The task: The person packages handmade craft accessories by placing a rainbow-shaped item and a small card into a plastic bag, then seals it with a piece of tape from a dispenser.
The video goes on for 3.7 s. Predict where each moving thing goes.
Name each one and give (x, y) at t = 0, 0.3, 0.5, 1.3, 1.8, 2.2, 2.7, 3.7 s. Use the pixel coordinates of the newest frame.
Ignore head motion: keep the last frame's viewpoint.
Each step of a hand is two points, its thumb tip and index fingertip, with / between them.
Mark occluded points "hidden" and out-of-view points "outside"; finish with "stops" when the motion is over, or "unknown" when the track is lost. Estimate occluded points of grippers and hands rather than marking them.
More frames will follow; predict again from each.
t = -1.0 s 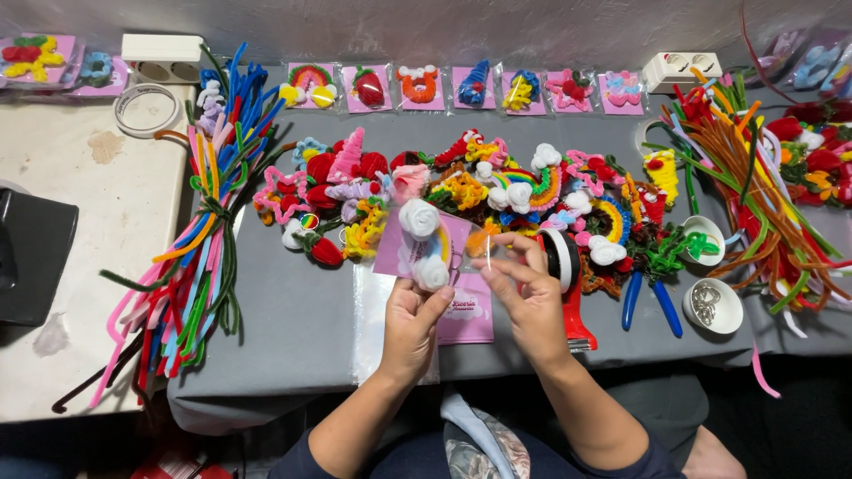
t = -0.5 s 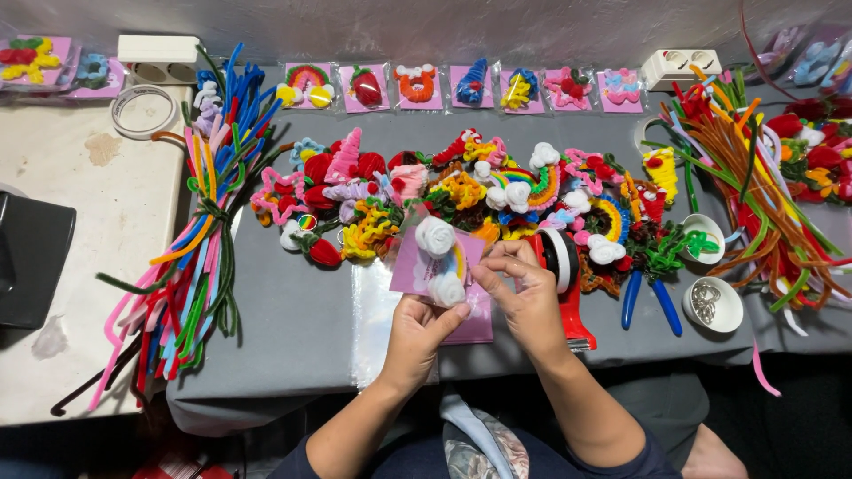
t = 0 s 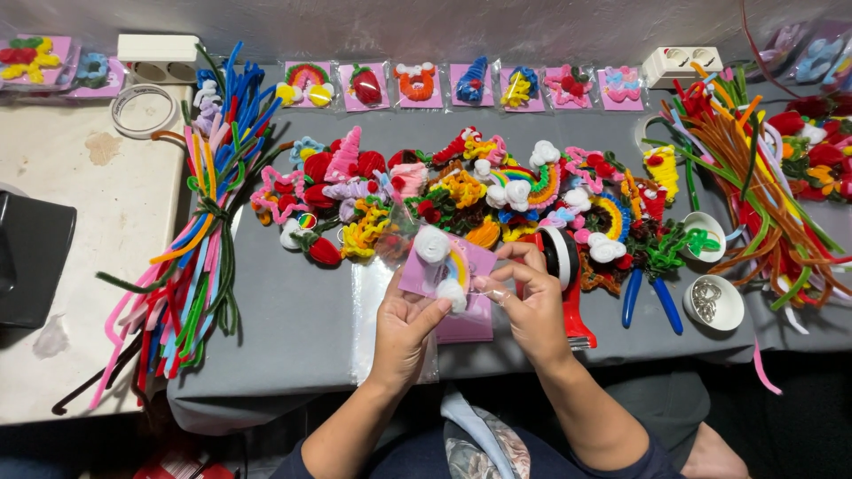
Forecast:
pastel pipe-cleaner rainbow with white clouds: (446, 267) (439, 264) (435, 263) (420, 258) (411, 261) (419, 259) (422, 258) (428, 274)
small pink printed card: (447, 270) (433, 265) (431, 264) (427, 266) (436, 273) (440, 270) stops
left hand: (451, 297)/(427, 256) (448, 292)/(423, 255) (445, 288)/(422, 252) (435, 288)/(424, 271) (435, 287)/(387, 241) (434, 296)/(403, 248) (435, 290)/(420, 253) (445, 303)/(424, 249)
right hand: (476, 283)/(484, 288) (472, 287)/(489, 274) (481, 296)/(462, 292) (467, 294)/(469, 285) (464, 295)/(468, 296) (468, 285)/(472, 292) (465, 291)/(469, 295) (502, 298)/(479, 284)

